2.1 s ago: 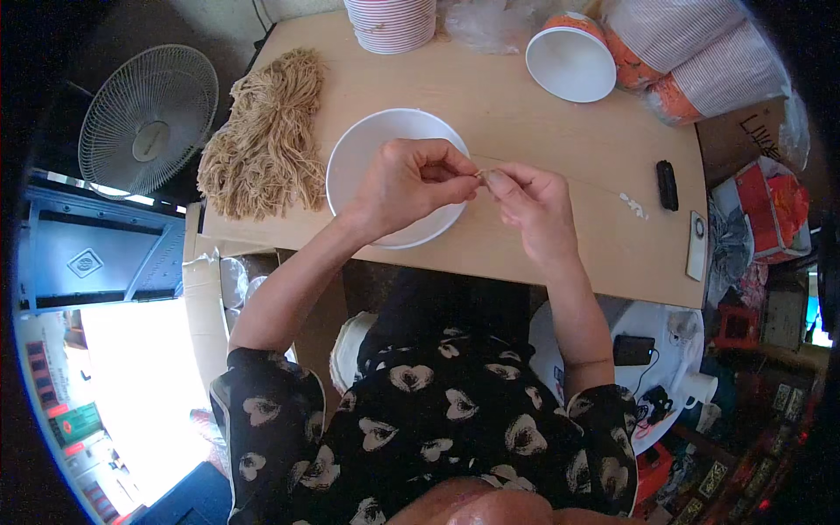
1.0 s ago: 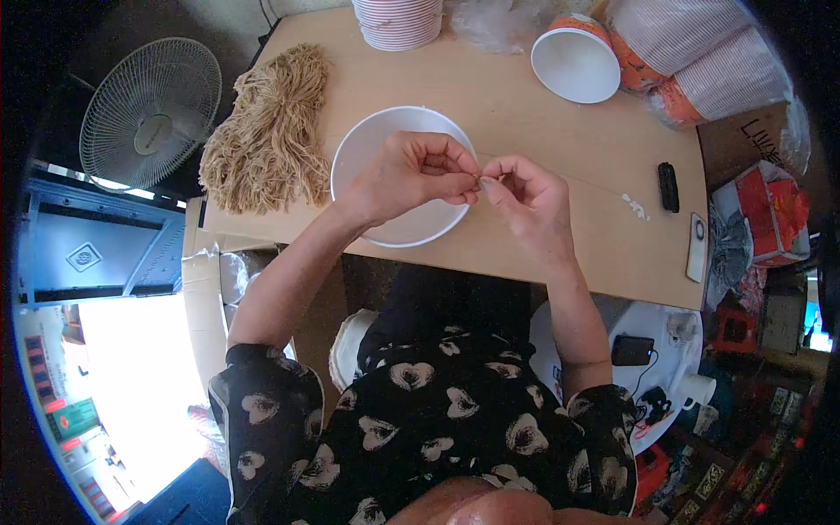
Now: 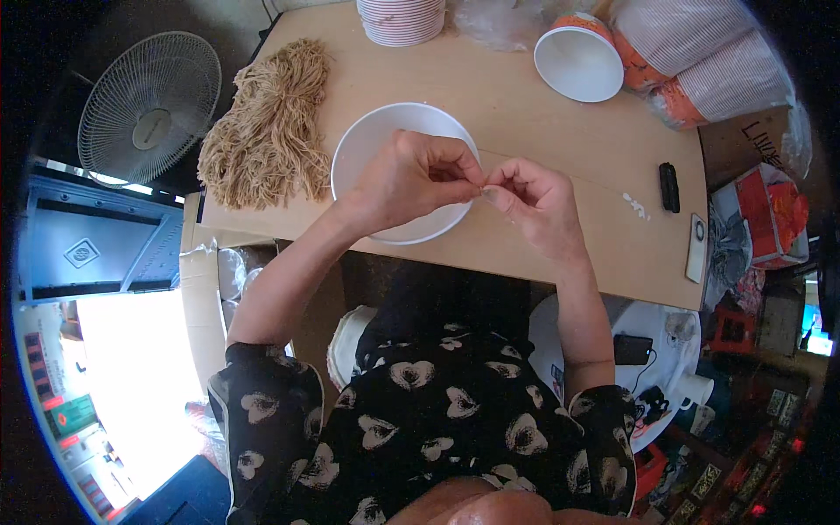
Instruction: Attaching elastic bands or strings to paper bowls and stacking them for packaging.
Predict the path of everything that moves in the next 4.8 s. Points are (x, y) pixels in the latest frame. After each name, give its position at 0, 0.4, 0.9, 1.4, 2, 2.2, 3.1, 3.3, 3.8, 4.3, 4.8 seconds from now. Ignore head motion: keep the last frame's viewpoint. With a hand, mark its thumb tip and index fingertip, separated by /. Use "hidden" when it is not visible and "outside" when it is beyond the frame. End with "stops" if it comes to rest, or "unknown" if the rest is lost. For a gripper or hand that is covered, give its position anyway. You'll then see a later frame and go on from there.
tan elastic string: (483, 188) (482, 183) (483, 184) (485, 185) (484, 181) (478, 180) (486, 180) (481, 176) (489, 187) (513, 181) (507, 167)
left hand: (471, 193)/(471, 185) (472, 189)/(474, 184) (469, 186)/(471, 180) (470, 192)/(473, 183) (473, 191)/(478, 171) (473, 187)/(479, 166) (477, 183)/(482, 162) (472, 186)/(474, 162) (472, 166)/(474, 137) (506, 181)/(500, 180) (489, 170)/(483, 177)
right hand: (487, 191)/(487, 187) (489, 183)/(488, 186) (500, 176)/(490, 176) (496, 177)/(494, 179) (509, 165)/(501, 167) (490, 181)/(487, 173) (481, 194)/(497, 184) (486, 187)/(494, 178) (505, 197)/(503, 191) (524, 185)/(523, 178) (544, 167)/(549, 153)

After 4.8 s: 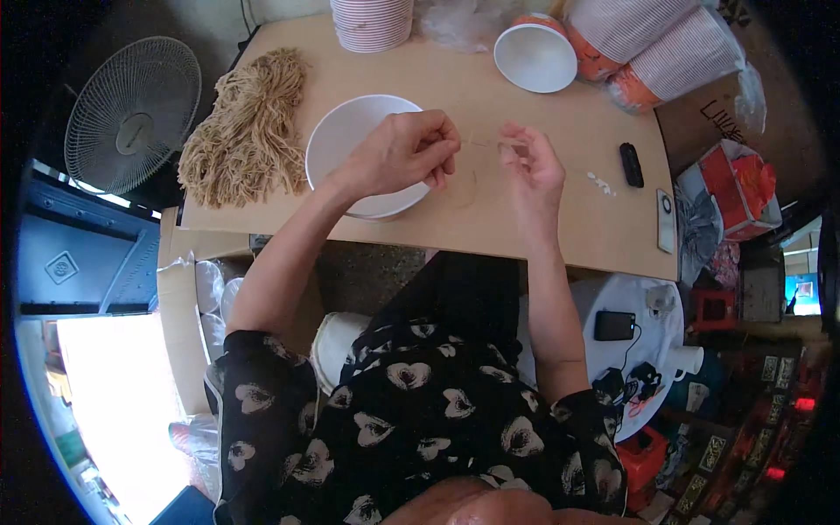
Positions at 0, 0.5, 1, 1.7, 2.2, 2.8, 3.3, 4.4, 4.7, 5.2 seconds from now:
tan elastic string: (474, 144) (437, 138) (420, 125) (432, 130) (433, 125) (428, 127) stops
left hand: (457, 146)/(452, 154) (423, 133)/(421, 143) (411, 123)/(411, 132) (416, 121)/(415, 132) (419, 132)/(420, 136) (414, 140)/(415, 137) (411, 138)/(415, 124) (413, 133)/(411, 139) (411, 132)/(411, 140) (412, 127)/(415, 134)
right hand: (507, 142)/(511, 131) (451, 136)/(447, 138) (426, 141)/(435, 120) (442, 135)/(446, 126) (446, 122)/(442, 129) (439, 124)/(434, 131) (424, 128)/(424, 137) (436, 112)/(431, 103) (430, 112)/(427, 103) (428, 133)/(432, 125)

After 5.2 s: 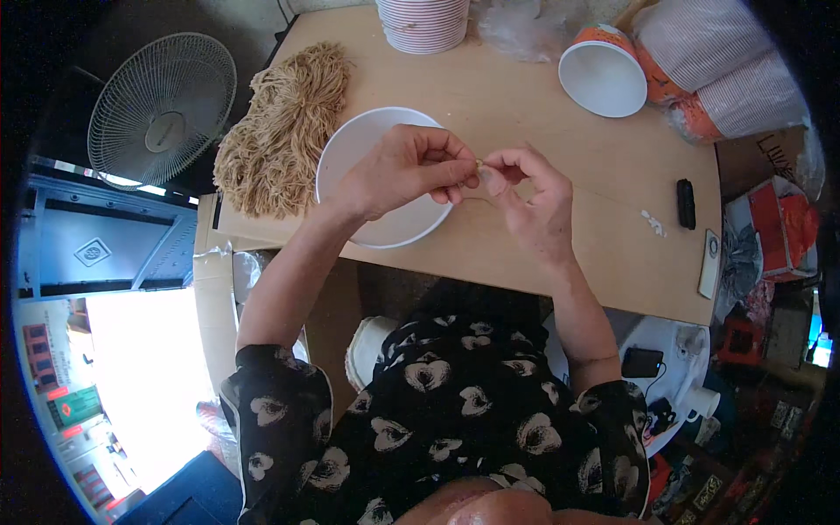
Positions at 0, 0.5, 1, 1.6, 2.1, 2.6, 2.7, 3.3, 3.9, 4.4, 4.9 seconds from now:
left hand: (469, 166)/(471, 170) (478, 184)/(487, 181) (469, 181)/(470, 187) (464, 170)/(465, 176) (464, 170)/(473, 172) (464, 164)/(474, 181) (467, 160)/(476, 182) (462, 175)/(467, 176) (464, 172)/(467, 183) (463, 168)/(464, 160) (467, 177)/(465, 163)
right hand: (486, 173)/(491, 163) (505, 151)/(504, 153) (512, 143)/(489, 146) (497, 163)/(488, 162) (497, 165)/(497, 167) (496, 166)/(499, 162) (492, 168)/(496, 164) (495, 153)/(495, 158) (496, 154)/(493, 157) (489, 149)/(485, 157) (485, 159)/(486, 172)

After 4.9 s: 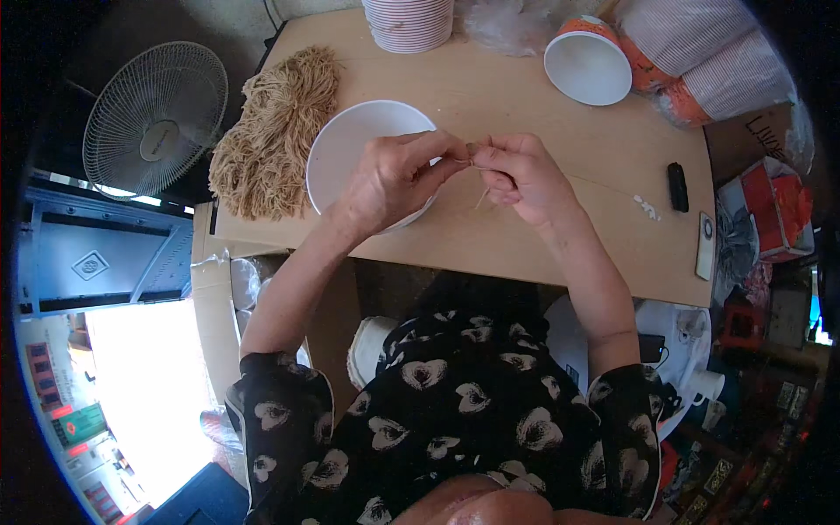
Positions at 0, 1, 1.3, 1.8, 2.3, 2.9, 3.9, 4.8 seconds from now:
right hand: (477, 148)/(478, 161) (481, 168)/(483, 161) (479, 161)/(477, 161) (480, 158)/(480, 159) (478, 158)/(481, 159) (478, 152)/(475, 158) (478, 166)/(471, 161) (492, 149)/(487, 152)

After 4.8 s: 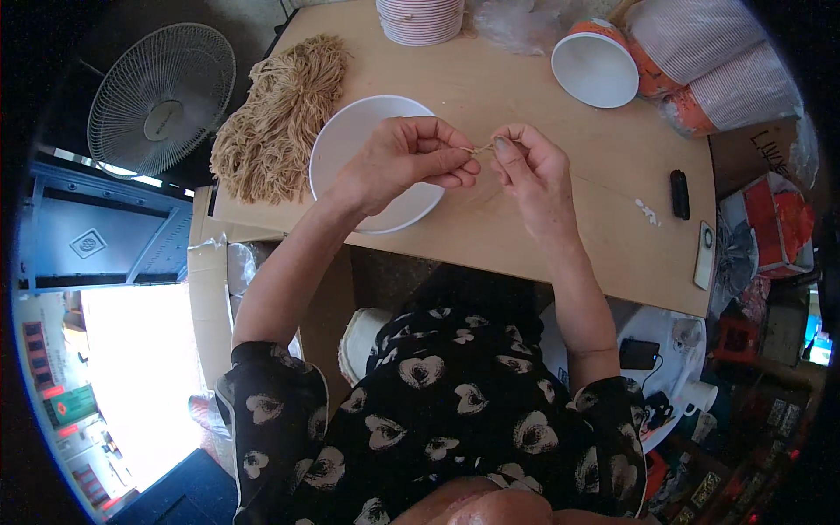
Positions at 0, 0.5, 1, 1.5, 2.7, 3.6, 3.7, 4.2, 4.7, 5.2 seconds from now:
large orange and white paper bowl: (377, 163) (377, 163) (377, 163) (377, 163) (377, 163) (417, 105) (418, 94) (422, 103) (458, 111) (464, 98)
tan elastic string: (483, 148) (491, 154) (500, 169) (521, 173) (521, 200) (454, 228) (437, 216) (357, 162) (362, 140) (348, 119)
left hand: (463, 153)/(467, 149) (477, 155)/(481, 152) (481, 178)/(479, 174) (468, 195)/(476, 172) (459, 185)/(458, 160) (437, 54)/(461, 55) (453, 55)/(474, 59) (340, 92)/(347, 58) (386, 89)/(389, 92) (274, 155)/(300, 154)
right hand: (495, 140)/(489, 143) (500, 132)/(493, 132) (522, 166)/(530, 166) (598, 165)/(591, 168) (599, 229)/(601, 230) (535, 303)/(531, 298) (524, 297)/(519, 295) (513, 186)/(522, 157) (500, 161)/(499, 145) (470, 158)/(480, 141)

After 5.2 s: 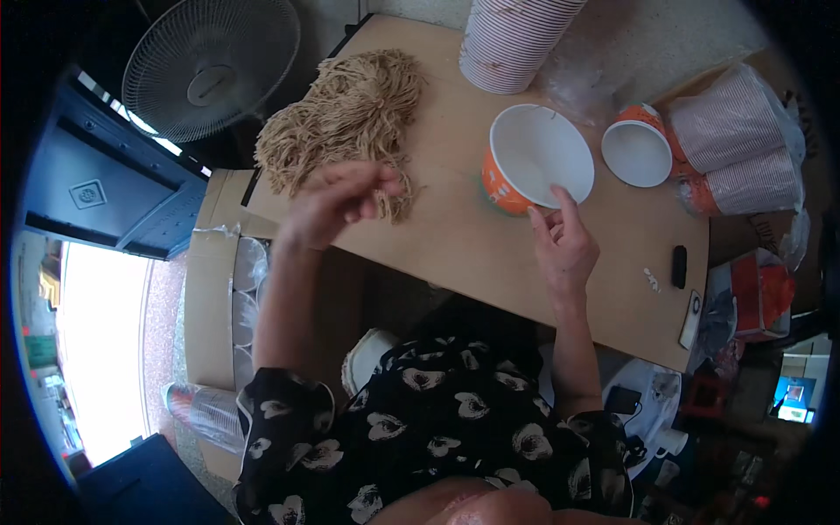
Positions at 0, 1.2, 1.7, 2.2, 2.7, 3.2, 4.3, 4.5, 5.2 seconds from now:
tan elastic string: (440, 154) (484, 202) (503, 207) (493, 198) (484, 207) (493, 186) (488, 201) (485, 201) (490, 187)
left hand: (364, 169)/(386, 175) (480, 198)/(506, 192) (511, 195)/(526, 185) (501, 254)/(506, 218) (509, 278)/(512, 272) (509, 219)/(507, 220) (523, 250)/(521, 246) (519, 249)/(517, 244) (513, 220)/(510, 224)
right hand: (534, 216)/(545, 203) (504, 241)/(483, 237) (529, 250)/(523, 253) (529, 276)/(525, 275) (520, 272)/(514, 275) (547, 210)/(551, 199) (533, 242)/(534, 255) (534, 243)/(535, 251) (557, 221)/(555, 217)

